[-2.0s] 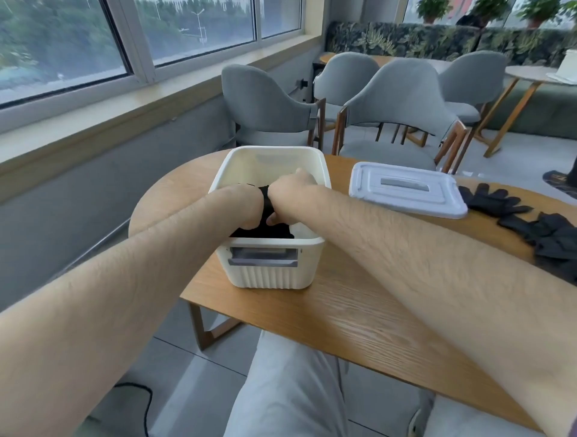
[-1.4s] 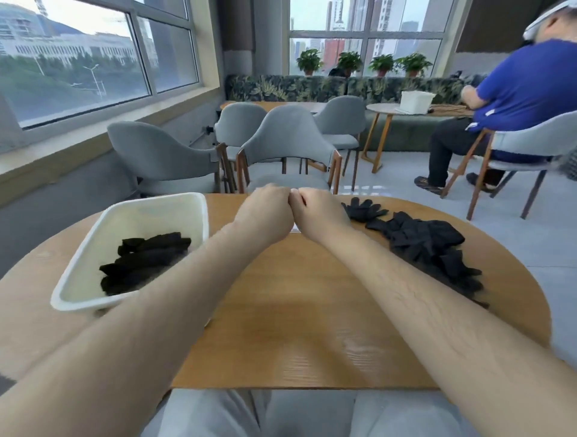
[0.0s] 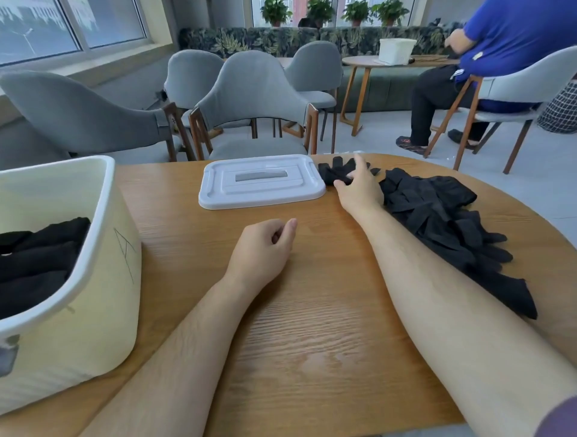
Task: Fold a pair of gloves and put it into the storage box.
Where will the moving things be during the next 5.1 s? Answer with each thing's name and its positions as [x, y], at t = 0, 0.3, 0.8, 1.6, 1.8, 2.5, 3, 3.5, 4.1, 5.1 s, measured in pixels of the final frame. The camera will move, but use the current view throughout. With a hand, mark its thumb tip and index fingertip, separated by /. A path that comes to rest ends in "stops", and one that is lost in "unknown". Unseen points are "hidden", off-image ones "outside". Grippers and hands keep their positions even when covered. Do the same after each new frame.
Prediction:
black knit glove: [343, 172] [343, 183] [275, 240] [283, 234] [281, 228] [280, 248] stops
black knit glove: [437, 223] [437, 223] [437, 223] [437, 223] [437, 223] [440, 221] [398, 196] [354, 188] [273, 233] [269, 228]
left hand: [292, 217]/[281, 247] [285, 214]/[278, 240] [254, 243]/[256, 242] [283, 251]/[283, 243] [328, 238]/[325, 232] [358, 213]/[353, 199] [365, 220]/[363, 204] [337, 208]/[320, 182] [239, 219]/[242, 207] [271, 264]/[261, 252]
right hand: [341, 179]/[354, 156] [349, 190]/[350, 190] [274, 268]/[268, 261] [309, 239]/[299, 232] [377, 216]/[371, 199] [375, 201]/[372, 210] [408, 179]/[405, 171] [391, 178]/[358, 182] [308, 187]/[282, 224] [280, 251]/[279, 249]

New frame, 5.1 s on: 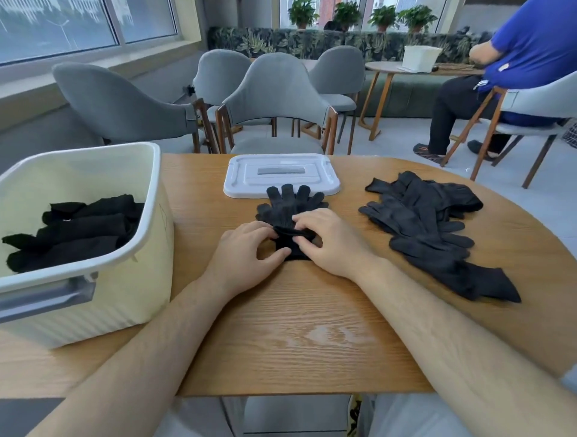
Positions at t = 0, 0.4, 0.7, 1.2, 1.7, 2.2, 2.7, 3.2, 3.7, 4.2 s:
black knit glove: [290, 241] [288, 230] [290, 226] [292, 233] [292, 233] [290, 233] stops
black knit glove: [289, 214] [288, 223] [290, 222] [292, 229] stops
left hand: [287, 248]/[279, 238] [290, 251]/[267, 240] [291, 259]/[280, 241] [291, 268]/[280, 268] [292, 268]/[281, 266] [292, 269]/[282, 267] [291, 269]/[282, 267] [289, 252]/[283, 255] [286, 247]/[286, 228] [286, 246]/[285, 230]
right hand: [296, 238]/[296, 236] [304, 247]/[300, 245] [300, 248]/[298, 255] [307, 216]/[315, 213] [310, 211]/[310, 215] [310, 215]/[305, 210] [279, 209]/[285, 203] [288, 198]/[282, 198] [294, 233]/[291, 209] [292, 240]/[291, 213]

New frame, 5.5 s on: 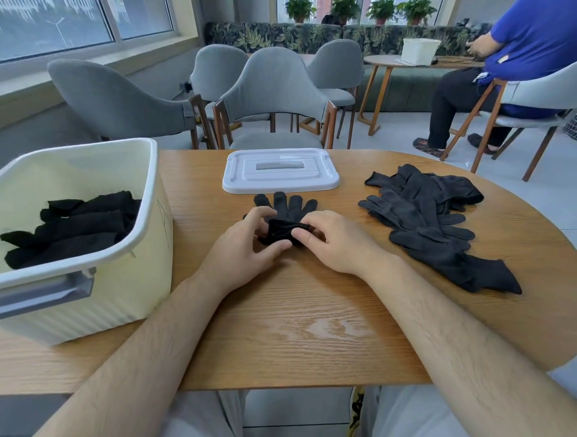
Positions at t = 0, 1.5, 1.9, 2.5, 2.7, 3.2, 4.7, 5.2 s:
black knit glove: [284, 223] [284, 229] [288, 232] [284, 230] [283, 229] [288, 227] [245, 179] [54, 210]
black knit glove: [284, 221] [284, 227] [288, 230] [285, 230] [283, 229] [288, 227] [244, 178] [35, 209]
left hand: [287, 240]/[276, 215] [275, 228]/[268, 230] [279, 237]/[278, 228] [275, 219]/[268, 209] [273, 220]/[264, 217] [278, 236]/[275, 220] [229, 172]/[214, 157] [15, 210]/outside
right hand: [295, 228]/[300, 235] [298, 222]/[295, 216] [299, 234]/[292, 225] [298, 218]/[299, 213] [298, 215]/[299, 221] [304, 207]/[301, 239] [262, 180]/[251, 164] [61, 189]/[64, 190]

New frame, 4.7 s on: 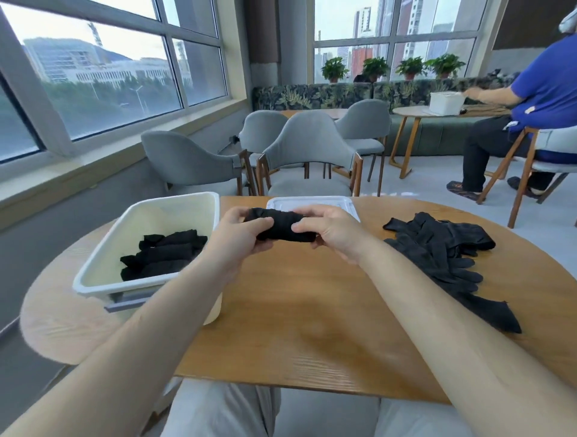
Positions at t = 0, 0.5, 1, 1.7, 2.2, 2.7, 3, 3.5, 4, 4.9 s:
black knit glove: [281, 225] [127, 239] [138, 273] [141, 275] [159, 272] [186, 269] stops
black knit glove: [281, 225] [151, 242] [155, 276] [155, 278] hidden hidden hidden hidden hidden hidden
black knit glove: [431, 259] [431, 259] [431, 259] [431, 259] [431, 259] [431, 259] [431, 259] [445, 261] [401, 235] [334, 246]
black knit glove: [424, 253] [424, 253] [424, 253] [424, 253] [424, 253] [424, 253] [424, 253] [437, 251] [407, 222] [339, 242]
left hand: [271, 221]/[261, 210] [141, 243]/[134, 235] [141, 279]/[135, 280] [135, 284]/[126, 289] [241, 202]/[241, 212] [324, 233]/[325, 250] [321, 239]/[322, 255] [327, 243]/[327, 258] [330, 244]/[330, 259] [328, 240]/[331, 242]
right hand: [294, 227]/[287, 215] [167, 230]/[167, 231] [166, 281]/[167, 275] [170, 287]/[176, 283] [243, 214]/[251, 223] [341, 229]/[338, 257] [339, 241]/[341, 262] [400, 244]/[402, 243] [409, 218]/[415, 227] [336, 245]/[341, 241]

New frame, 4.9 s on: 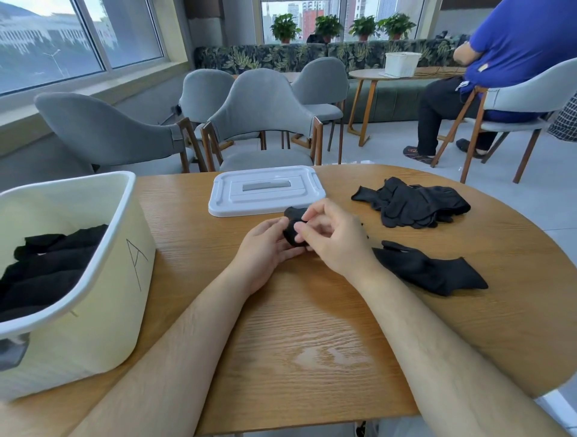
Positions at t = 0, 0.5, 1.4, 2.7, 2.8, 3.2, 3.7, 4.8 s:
black knit glove: [297, 226] [292, 248] [268, 247] [263, 285] stops
black knit glove: [302, 221] [298, 217] [335, 213] [260, 225] [257, 227] [259, 235] [262, 249] [265, 252]
left hand: [288, 220]/[293, 221] [288, 250]/[288, 233] [289, 261]/[290, 242] [279, 231]/[259, 204] [278, 233]/[257, 207] [264, 237]/[255, 210] [269, 273]/[244, 226] [270, 287]/[273, 277]
right hand: [298, 226]/[305, 221] [311, 229]/[303, 224] [344, 224]/[346, 217] [286, 237]/[297, 226] [283, 244]/[299, 231] [281, 234]/[288, 225] [277, 253]/[276, 249] [276, 257]/[268, 237]

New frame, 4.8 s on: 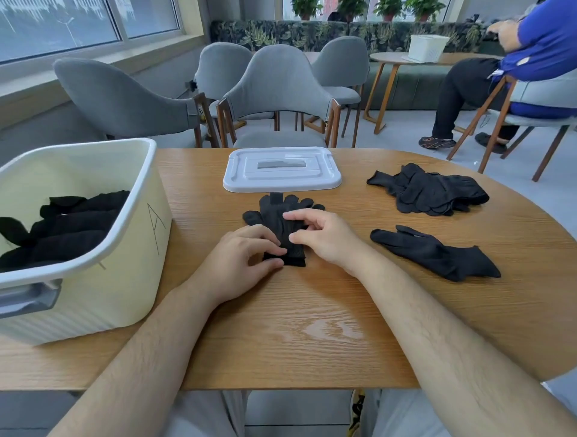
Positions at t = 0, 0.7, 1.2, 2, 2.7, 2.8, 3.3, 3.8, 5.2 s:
black knit glove: [284, 233] [271, 229] [250, 235] [282, 233] [286, 226] [286, 226] [287, 228] [278, 239] [285, 233]
black knit glove: [282, 225] [285, 225] [279, 232] [289, 231] [295, 229] [295, 230] [294, 230] [289, 241] [288, 223]
left hand: [283, 261]/[286, 252] [284, 266]/[286, 256] [285, 258]/[281, 263] [286, 245]/[280, 236] [283, 246]/[288, 235] [284, 247]/[287, 238] [286, 248]/[286, 240] [285, 251]/[286, 244] [292, 259]/[290, 236]
right hand: [290, 233]/[283, 213] [295, 199]/[295, 193] [260, 215]/[266, 213] [282, 193]/[292, 188] [316, 184]/[318, 191] [301, 198]/[312, 200] [308, 207]/[323, 206] [270, 214]/[260, 207] [300, 246]/[291, 231]

